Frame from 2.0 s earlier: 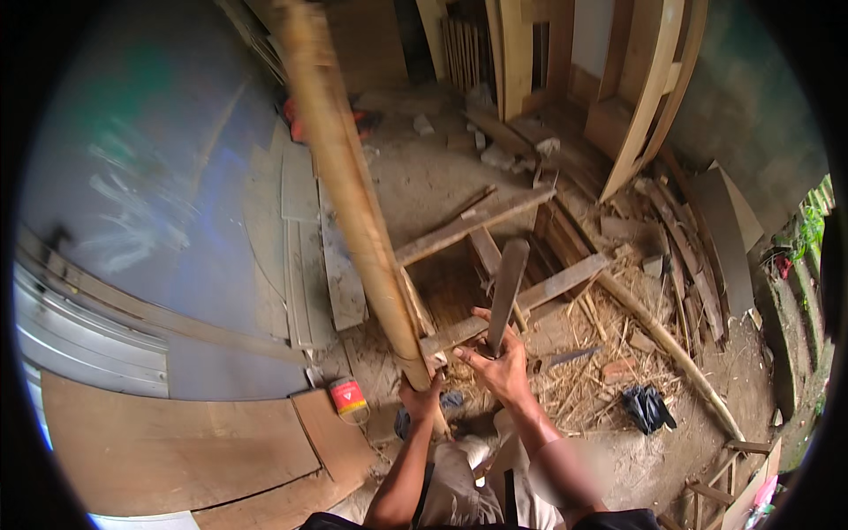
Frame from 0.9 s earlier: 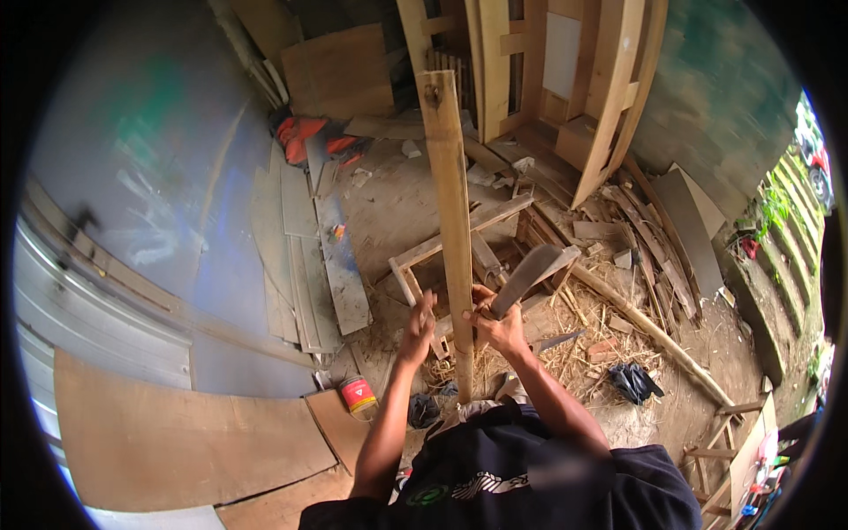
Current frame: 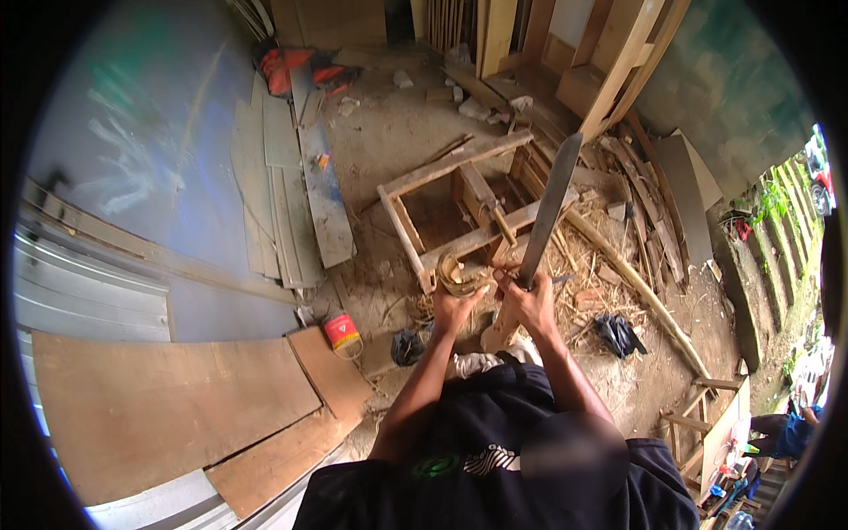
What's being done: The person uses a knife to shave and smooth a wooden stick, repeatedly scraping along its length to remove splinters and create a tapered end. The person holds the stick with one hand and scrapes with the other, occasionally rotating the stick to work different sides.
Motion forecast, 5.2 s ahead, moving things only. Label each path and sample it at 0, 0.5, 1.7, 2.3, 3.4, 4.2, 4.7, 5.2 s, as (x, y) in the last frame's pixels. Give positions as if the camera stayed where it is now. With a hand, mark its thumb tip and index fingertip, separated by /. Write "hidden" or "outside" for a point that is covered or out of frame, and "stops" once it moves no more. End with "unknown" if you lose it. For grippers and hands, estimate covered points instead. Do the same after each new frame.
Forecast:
long machete with wooden handle: (543, 231) (522, 241) (479, 249) (438, 279) (449, 241) (439, 230) (436, 267) (438, 265)
bamboo stick: (461, 281) (441, 292) (444, 284) (385, 313) (438, 320) (432, 287) (439, 291) (440, 292)
left hand: (483, 290)/(461, 268) (458, 309)/(452, 292) (430, 272)/(428, 272) (317, 286)/(332, 278) (398, 245)/(444, 238) (413, 265)/(414, 275) (417, 273)/(420, 284) (419, 283)/(424, 282)
right hand: (499, 277)/(497, 268) (495, 287)/(495, 297) (490, 301)/(486, 330) (444, 328)/(460, 343) (440, 306)/(457, 292) (449, 282)/(469, 284) (462, 314)/(479, 311) (460, 310)/(478, 308)

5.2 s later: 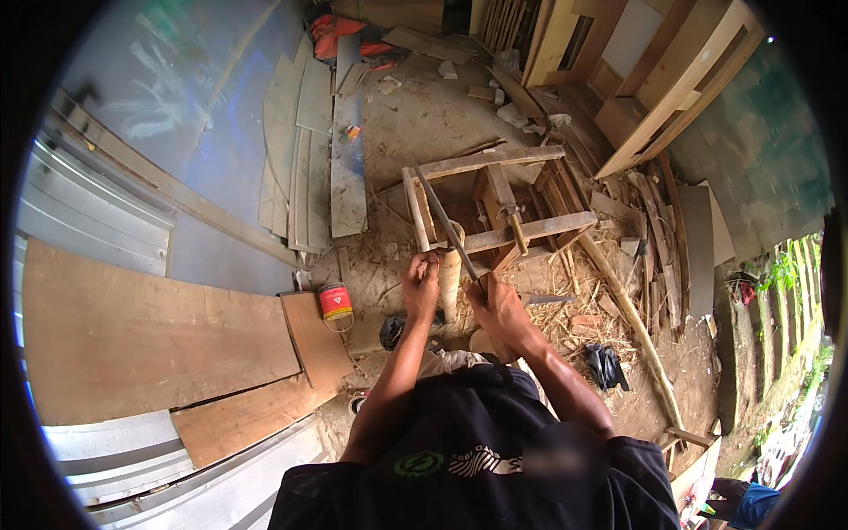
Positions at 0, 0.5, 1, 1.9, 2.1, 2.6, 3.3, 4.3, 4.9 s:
long machete with wooden handle: (454, 241) (462, 247) (454, 243) (456, 241) (464, 249) (455, 246) (450, 250) (440, 260) (416, 286)
bamboo stick: (449, 269) (454, 277) (450, 283) (451, 277) (455, 272) (450, 273) (448, 272) (440, 280) (429, 288)
left hand: (432, 256)/(436, 257) (433, 264)/(436, 263) (442, 264)/(440, 264) (437, 247)/(438, 248) (443, 254)/(444, 254) (433, 254)/(435, 255) (428, 254)/(433, 254) (414, 263)/(421, 269) (379, 254)/(363, 242)
right hand: (466, 284)/(482, 287) (476, 297)/(493, 291) (458, 302)/(469, 295) (456, 289)/(464, 283) (477, 292)/(488, 304) (461, 301)/(472, 301) (456, 300)/(473, 304) (453, 323)/(457, 327) (444, 362)/(438, 343)

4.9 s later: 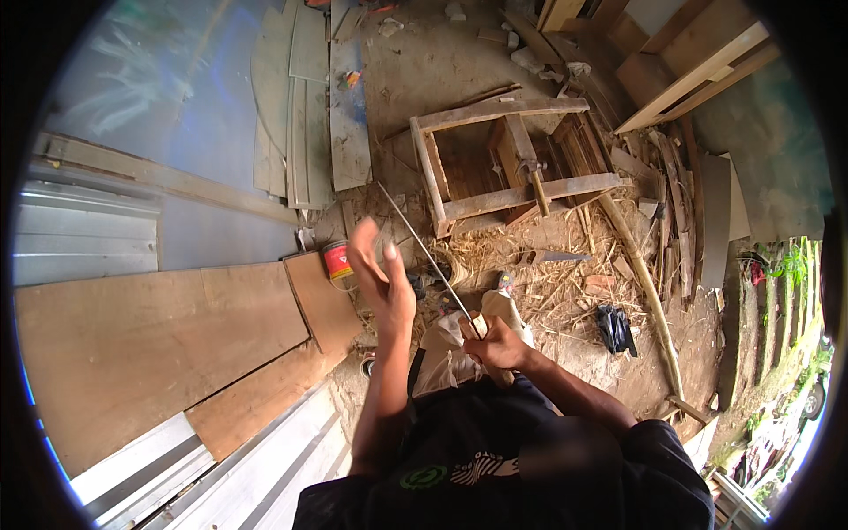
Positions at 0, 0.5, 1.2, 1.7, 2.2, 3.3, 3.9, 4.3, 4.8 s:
long machete with wooden handle: (433, 265) (426, 286) (436, 252) (457, 185) (453, 224) (459, 230) (459, 217) (448, 258) (473, 278)
bamboo stick: (448, 266) (438, 272) (362, 301) (440, 244) (451, 249) (456, 241) (456, 252) (448, 274) (458, 272)
left hand: (393, 245)/(372, 227) (438, 183)/(420, 158) (301, 316)/(311, 296) (421, 210)/(422, 200) (431, 206)/(439, 200) (443, 225)/(443, 205) (393, 207)/(408, 195) (448, 168)/(417, 127) (434, 210)/(414, 176)
right hand: (465, 350)/(458, 328) (454, 352)/(448, 336) (452, 307)/(460, 313) (458, 242)/(470, 245) (467, 275)/(479, 289) (483, 277)/(493, 288) (481, 273)/(495, 271) (471, 300)/(489, 300) (507, 305)/(506, 296)

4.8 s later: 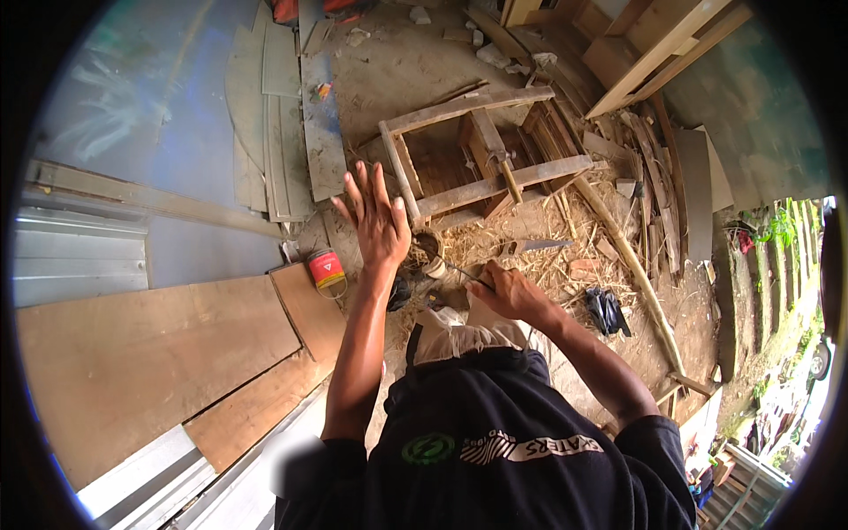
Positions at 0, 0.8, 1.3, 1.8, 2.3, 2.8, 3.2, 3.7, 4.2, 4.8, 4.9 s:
long machete with wooden handle: (444, 264) (463, 248) (450, 266) (452, 254) (450, 276) (441, 265) (440, 269) (425, 264) (444, 280) (426, 269) (428, 269)
bamboo stick: (431, 261) (445, 247) (436, 264) (437, 258) (429, 269) (427, 246) (429, 239) (426, 225) (427, 205) (398, 243) (397, 247)
bamboo strip: hidden hidden hidden hidden hidden (443, 215) (429, 228) (438, 213) (403, 216) (406, 226) (411, 233)
left hand: (398, 202)/(377, 171) (414, 217)/(406, 218) (403, 229)/(397, 239) (399, 236)/(394, 236) (408, 265)/(401, 262) (384, 246)/(399, 234) (392, 235)/(384, 236) (363, 218)/(392, 216) (389, 191)/(387, 188) (389, 227)/(369, 214) (393, 233)/(370, 220)
right hand: (483, 288)/(479, 279) (493, 271)/(508, 256) (489, 292)/(496, 284) (492, 271)/(496, 265) (490, 285)/(492, 282) (469, 286)/(473, 282) (455, 283)/(457, 268) (429, 284)/(434, 282) (447, 294)/(456, 282) (438, 281)/(439, 269) (438, 281)/(440, 269)

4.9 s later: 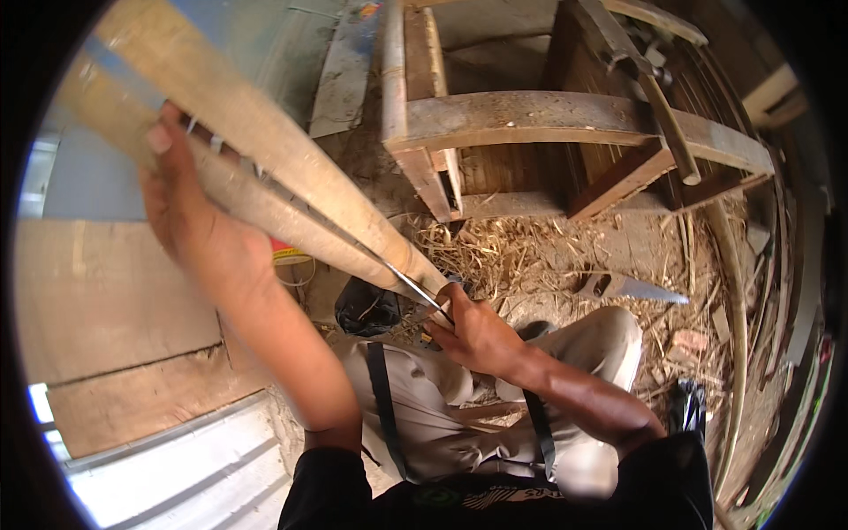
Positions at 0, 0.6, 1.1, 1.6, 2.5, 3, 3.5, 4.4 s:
long machete with wooden handle: (417, 290) (416, 333) (465, 327) (447, 315) (405, 336) (414, 316) (435, 297) (530, 301)
bamboo stick: (245, 201) (190, 391) (222, 345) (240, 360) (168, 407) (150, 421) (158, 489) outside
bamboo strip: (278, 146) (316, 143) (275, 164) (279, 186) (269, 190) (428, 249) stops
left hand: (152, 127)/(177, 101) (139, 415)/(114, 290) (120, 334)/(134, 285) (115, 353)/(126, 312) unknown
right hand: (434, 327)/(447, 298) (417, 390)/(419, 379) (477, 360)/(487, 353) (466, 343)/(474, 330) (426, 366)/(440, 362) (429, 345)/(449, 340) (447, 337)/(459, 346) (524, 359)/(539, 344)

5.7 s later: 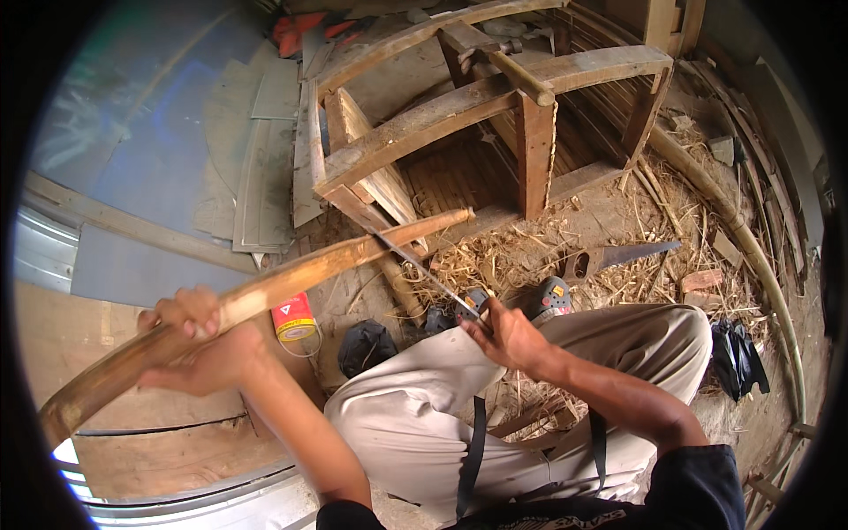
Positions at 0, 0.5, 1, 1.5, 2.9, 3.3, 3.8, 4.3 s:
long machete with wooden handle: (432, 278) (457, 274) (483, 278) (454, 262) (497, 256) (502, 255) (497, 253) (494, 249)
left hand: (140, 383)/(149, 302) (147, 373)/(165, 295) (154, 379)/(170, 302) (155, 373)/(173, 304) (149, 363)/(176, 279) (149, 364)/(177, 277) (158, 370)/(184, 281) (159, 358)/(186, 277)
right hand: (468, 324)/(491, 314) (479, 300)/(496, 298) (487, 295)/(500, 293) (489, 290)/(504, 289) (494, 285)/(510, 289) (509, 282)/(517, 300) (498, 272)/(499, 297) (491, 269)/(493, 292)

